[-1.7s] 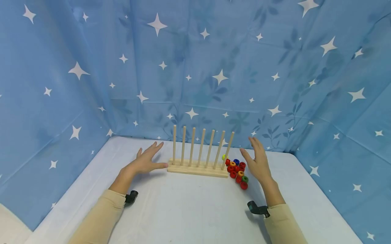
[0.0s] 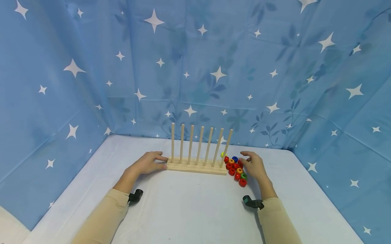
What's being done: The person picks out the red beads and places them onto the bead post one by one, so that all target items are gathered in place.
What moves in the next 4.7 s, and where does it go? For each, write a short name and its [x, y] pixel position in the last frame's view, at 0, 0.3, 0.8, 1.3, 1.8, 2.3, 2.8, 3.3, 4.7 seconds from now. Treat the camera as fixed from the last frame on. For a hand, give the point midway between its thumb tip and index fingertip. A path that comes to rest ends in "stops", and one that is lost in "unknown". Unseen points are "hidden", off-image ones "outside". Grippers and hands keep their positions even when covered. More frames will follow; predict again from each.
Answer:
red wooden bead: [241, 163] [241, 162] [244, 161] [246, 158] [249, 149] [250, 141] [248, 135] [243, 130] [215, 127]
right hand: [243, 156] [243, 159] [246, 160] [249, 158] [252, 147] [253, 140] [253, 134] [247, 129] [219, 127]

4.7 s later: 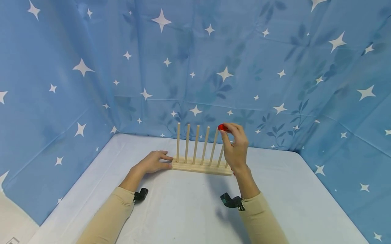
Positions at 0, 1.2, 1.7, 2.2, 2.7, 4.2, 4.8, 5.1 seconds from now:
red wooden bead: [222, 127] [201, 131] [194, 131] [189, 130] [186, 126] [180, 121] [179, 123] [178, 123]
right hand: [225, 127] [203, 131] [195, 131] [190, 129] [187, 126] [181, 120] [179, 123] [178, 123]

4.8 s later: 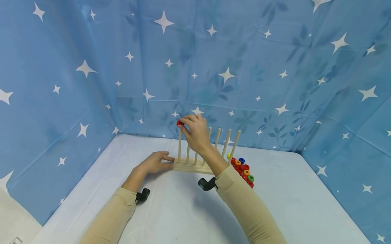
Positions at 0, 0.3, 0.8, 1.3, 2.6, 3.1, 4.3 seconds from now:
red wooden bead: [180, 123] [180, 124] [180, 125] [179, 155] [179, 161] stops
right hand: [180, 123] [180, 124] [180, 125] [180, 124] [204, 124] [213, 130] [236, 127]

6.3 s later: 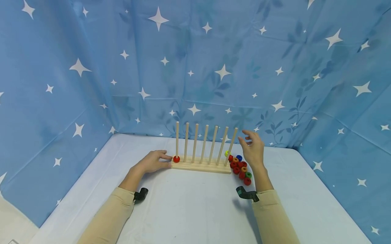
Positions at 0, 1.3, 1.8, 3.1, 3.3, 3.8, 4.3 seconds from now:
red wooden bead: [231, 158] [231, 158] [231, 158] [231, 158] [231, 157] [233, 154] [238, 147]
right hand: [244, 135] [238, 145] [237, 149] [233, 157] [233, 157] [235, 153] [239, 147]

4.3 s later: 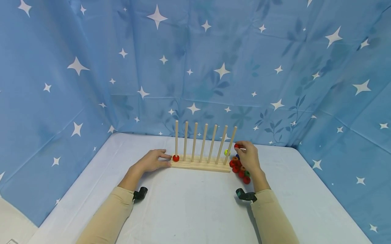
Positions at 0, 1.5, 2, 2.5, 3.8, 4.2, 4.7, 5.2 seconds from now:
red wooden bead: [237, 146] [245, 132] [246, 129] [247, 125] [225, 123] [214, 122] [203, 121] [195, 122]
right hand: [239, 146] [247, 131] [249, 128] [249, 124] [227, 122] [215, 121] [205, 120] [196, 121]

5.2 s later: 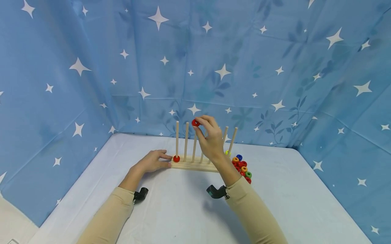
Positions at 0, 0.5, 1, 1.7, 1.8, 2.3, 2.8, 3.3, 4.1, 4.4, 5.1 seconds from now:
red wooden bead: [195, 123] [188, 124] [183, 124] [180, 122] [179, 122] [179, 121] [178, 121] [177, 122] [177, 122] [178, 123] [177, 155]
right hand: [197, 122] [189, 124] [184, 124] [180, 122] [180, 122] [179, 121] [178, 121] [178, 122] [178, 123] [178, 124] [182, 119]

